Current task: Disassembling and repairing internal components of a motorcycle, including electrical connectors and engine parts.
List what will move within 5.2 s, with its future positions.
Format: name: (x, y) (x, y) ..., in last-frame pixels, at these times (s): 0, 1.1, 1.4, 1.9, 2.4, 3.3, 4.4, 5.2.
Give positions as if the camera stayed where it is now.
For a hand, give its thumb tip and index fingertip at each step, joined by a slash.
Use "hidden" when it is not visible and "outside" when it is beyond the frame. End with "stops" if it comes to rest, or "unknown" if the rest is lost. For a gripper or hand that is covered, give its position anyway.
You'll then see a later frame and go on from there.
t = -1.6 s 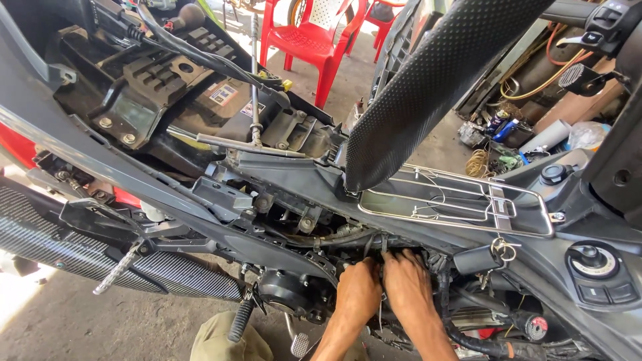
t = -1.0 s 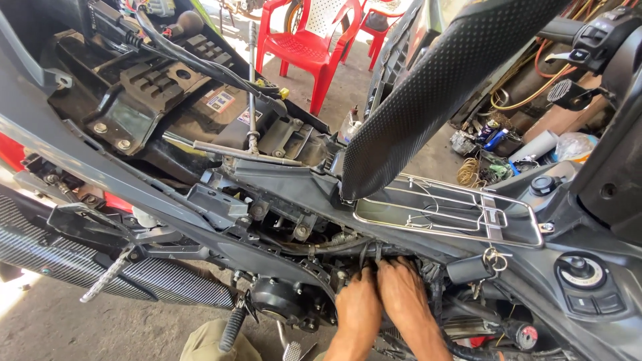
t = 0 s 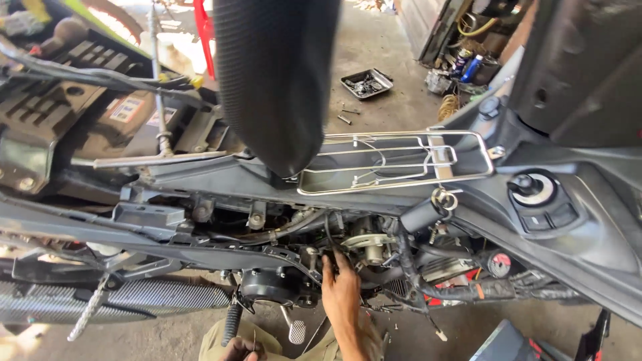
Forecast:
small green plastic clip: hidden hidden hidden hidden (366, 269) (323, 333) hidden hidden
thin metal pick tool: (254, 343) (344, 238) (339, 243) (330, 254) (319, 265) outside hidden hidden
left hand: (256, 355)/(255, 348) (327, 260)/(328, 242) (321, 251)/(319, 249) (328, 257)/(322, 261) (322, 271)/(330, 261) outside (308, 290)/(310, 263) (329, 257)/(324, 227)
right hand: (326, 260)/(333, 248) (331, 257)/(330, 245) (332, 245)/(324, 239) (329, 250)/(321, 253) (360, 282)/(364, 264) (325, 343)/(330, 330) (358, 304)/(359, 293) (363, 237)/(354, 211)

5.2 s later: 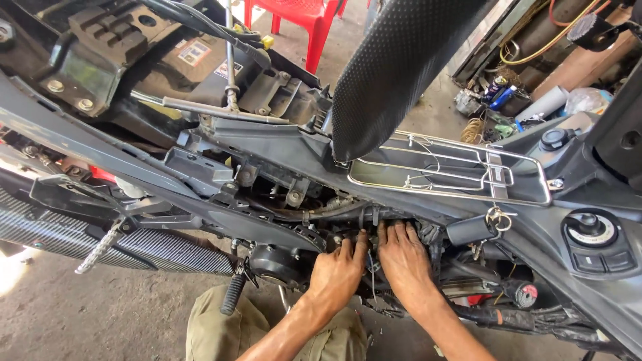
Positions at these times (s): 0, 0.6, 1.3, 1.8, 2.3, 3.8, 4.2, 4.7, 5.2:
left hand: (356, 258)/(359, 227) (353, 258)/(358, 230) (353, 257)/(358, 231) (355, 255)/(360, 232) (356, 260)/(358, 232) (361, 256)/(359, 236) (360, 258)/(356, 244) (362, 253)/(360, 229) (362, 252)/(359, 230)
right hand: (390, 247)/(387, 219) (394, 252)/(386, 222) (398, 257)/(384, 225) (398, 254)/(385, 227) (396, 253)/(383, 227) (398, 256)/(390, 230) (396, 252)/(389, 226) stops

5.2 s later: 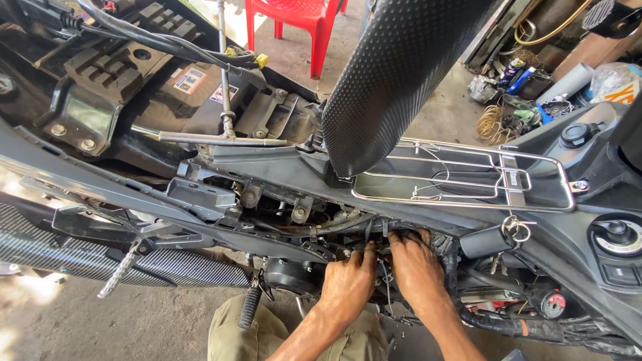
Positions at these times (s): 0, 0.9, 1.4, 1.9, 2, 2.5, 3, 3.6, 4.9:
left hand: (369, 263)/(365, 240) (373, 251)/(373, 242) (378, 288)/(378, 252) (389, 268)/(382, 241) (390, 271)/(380, 240) (387, 265)/(387, 236) (385, 262)/(384, 260) (391, 258)/(386, 259) (392, 261)/(389, 247)
right hand: (404, 256)/(395, 232) (385, 296)/(396, 283) (405, 273)/(404, 250) (393, 260)/(393, 235) (401, 263)/(392, 235) (399, 253)/(391, 242) (383, 259)/(372, 230) (390, 262)/(387, 244) (392, 262)/(392, 248)

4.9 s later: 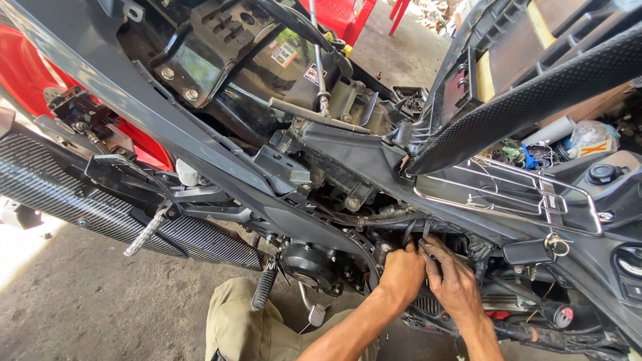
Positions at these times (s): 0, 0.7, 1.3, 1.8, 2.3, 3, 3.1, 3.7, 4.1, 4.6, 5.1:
black ribbed hose: hidden hidden (465, 259) (453, 260) (441, 257) (437, 254) hidden hidden hidden hidden hidden
right hand: (425, 260)/(430, 247) (425, 248)/(434, 238) (463, 264)/(479, 258) (441, 258)/(455, 247) (437, 265)/(445, 251) (430, 259)/(439, 254) (433, 263)/(437, 249) (430, 258)/(430, 245) (427, 249)/(443, 245) (418, 252)/(440, 245) (417, 254)/(433, 261)

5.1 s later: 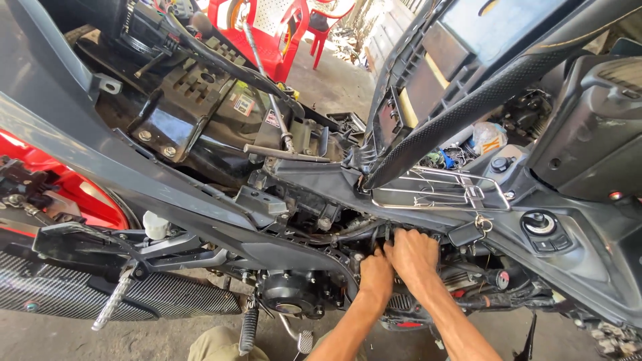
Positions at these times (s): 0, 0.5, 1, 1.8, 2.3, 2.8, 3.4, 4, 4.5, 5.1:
left hand: (385, 261)/(383, 252) (387, 259)/(379, 244) (386, 265)/(382, 242) (385, 262)/(379, 243) (389, 260)/(387, 250) (385, 260)/(382, 254) (383, 261)/(379, 242) (379, 258)/(381, 238) (376, 269)/(377, 243) (376, 273)/(375, 249)
right hand: (390, 247)/(404, 249) (390, 242)/(401, 248) (393, 244)/(396, 237) (399, 248)/(395, 238) (394, 248)/(389, 241) (400, 243)/(399, 238) (399, 246)/(396, 235) (396, 317)/(396, 309) unknown

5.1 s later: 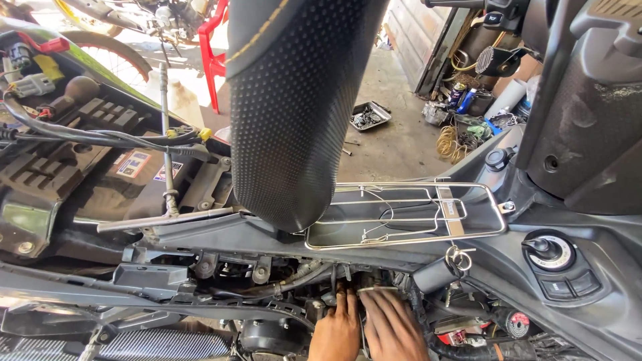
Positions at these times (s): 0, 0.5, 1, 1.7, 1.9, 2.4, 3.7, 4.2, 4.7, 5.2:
left hand: (349, 317)/(345, 286) (349, 311)/(346, 283) (347, 309)/(343, 284) (344, 310)/(343, 283) (346, 311)/(343, 283) (339, 313)/(338, 284) (335, 308)/(335, 291) (337, 301)/(331, 302) (334, 356)/(336, 327) (340, 342)/(328, 315)
right hand: (368, 321)/(366, 298) (370, 301)/(358, 280) (372, 297)/(360, 284) (370, 296)/(361, 290) (367, 293)/(358, 286) (358, 335)/(360, 322) (348, 331)/(358, 314) (345, 336)/(363, 302) (348, 324)/(354, 301) (350, 317)/(345, 318)

